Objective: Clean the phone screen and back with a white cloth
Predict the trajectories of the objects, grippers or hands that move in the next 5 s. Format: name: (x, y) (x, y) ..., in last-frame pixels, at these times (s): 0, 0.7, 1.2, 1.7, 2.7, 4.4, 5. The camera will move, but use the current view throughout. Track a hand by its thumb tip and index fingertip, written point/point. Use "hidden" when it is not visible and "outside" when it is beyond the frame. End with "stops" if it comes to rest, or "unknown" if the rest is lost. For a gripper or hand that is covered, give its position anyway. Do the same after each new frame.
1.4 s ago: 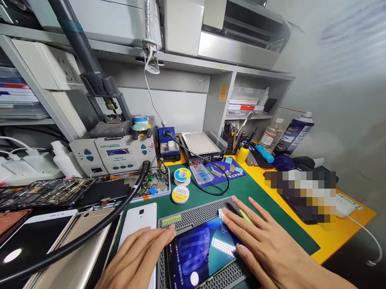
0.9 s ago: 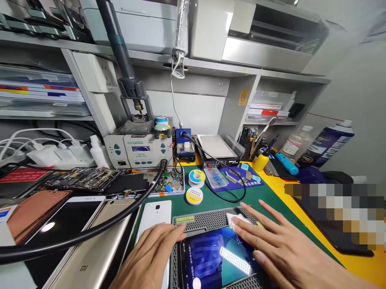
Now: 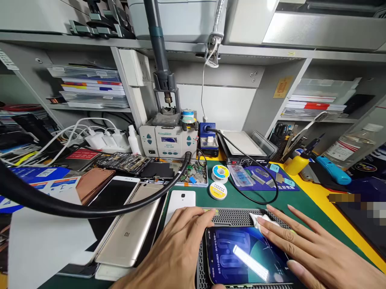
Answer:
white cloth: (261, 221) (201, 219) (206, 223) (207, 250) (277, 259) (280, 254) (277, 256)
left hand: (209, 269)/(213, 208) (200, 270)/(198, 201) (198, 282)/(198, 207) (175, 280)/(208, 218) (207, 263)/(212, 217) unknown
right hand: (284, 262)/(258, 227) (209, 266)/(194, 232) (217, 264)/(200, 232) outside/(196, 263) outside/(271, 272) outside/(272, 262) outside/(271, 268)

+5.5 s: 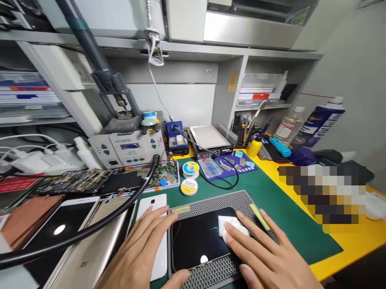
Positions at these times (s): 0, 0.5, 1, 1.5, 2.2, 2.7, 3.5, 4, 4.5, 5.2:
white cloth: (230, 227) (185, 243) (198, 243) (178, 254) (170, 222) (222, 204) (217, 204) (228, 203) (229, 216) (236, 222)
left hand: (174, 261)/(174, 216) (165, 267)/(172, 218) (170, 267)/(172, 217) (163, 275)/(171, 218) (152, 261)/(164, 209) unknown
right hand: (243, 255)/(225, 235) (200, 270)/(188, 251) (208, 270)/(193, 254) (183, 278)/(169, 263) (165, 259)/(165, 231) (228, 232)/(218, 208) (219, 235)/(210, 210) (232, 228)/(219, 205) (256, 262)/(234, 231) (268, 272)/(243, 238)

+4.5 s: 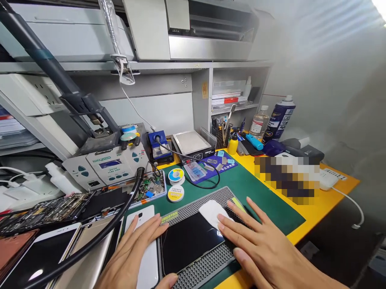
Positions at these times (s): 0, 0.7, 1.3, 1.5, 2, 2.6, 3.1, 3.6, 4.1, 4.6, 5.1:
light green smartphone: (194, 240) (194, 240) (202, 216) (206, 198) (233, 192) (213, 191) (206, 196) (207, 199) (207, 199) (205, 194) (204, 193)
white cloth: (213, 213) (219, 217) (222, 214) (227, 201) hidden hidden (200, 172) (195, 161) (197, 163) (200, 174) (189, 179)
left hand: (169, 263)/(164, 226) (167, 265)/(164, 225) (186, 216)/(164, 196) (210, 190)/(190, 179) (226, 187)/(219, 176) (192, 177)/(223, 180) (194, 178)/(220, 183) (194, 178)/(222, 187) (195, 178)/(229, 204) (191, 181)/(211, 188) (183, 178)/(203, 174)
right hand: (238, 248)/(218, 225) (248, 255)/(226, 230) (243, 227)/(233, 224) (238, 212)/(231, 209) (247, 184)/(236, 180) (221, 157)/(210, 168) (214, 193)/(196, 186) (209, 187)/(192, 169) (213, 188)/(193, 166) (218, 211)/(193, 188) (203, 216)/(183, 184)

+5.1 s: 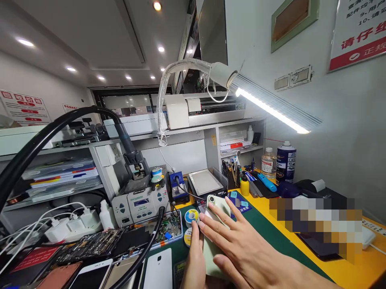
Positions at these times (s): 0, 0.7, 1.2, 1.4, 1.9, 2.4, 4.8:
light green smartphone: (217, 238) (211, 232) (209, 234) (205, 233) (208, 231) (210, 234) hidden
white cloth: (203, 220) (207, 205) (201, 232) (197, 222) (209, 202) (208, 188) (249, 208)
left hand: (198, 219)/(216, 217) (191, 218)/(211, 212) (193, 217)/(213, 216) (194, 216)/(210, 213) (195, 214)/(217, 225) (195, 216)/(224, 236) unknown
right hand: (216, 259)/(198, 225) (216, 257)/(203, 222) (213, 267)/(194, 232) (211, 261)/(196, 232) (221, 247)/(205, 217) (221, 226)/(207, 198) (269, 202)/(238, 199)

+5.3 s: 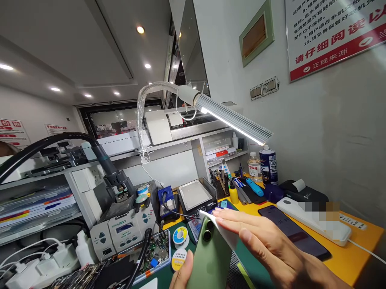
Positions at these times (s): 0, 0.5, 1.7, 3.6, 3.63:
light green smartphone: hidden (208, 260) outside (215, 281) (217, 279)
white cloth: (223, 227) (211, 228) hidden (239, 269) (238, 268)
right hand: (246, 236)/(220, 219) (226, 219)/(208, 218) outside/(213, 269) (238, 261)/(231, 258) (238, 261)/(231, 258)

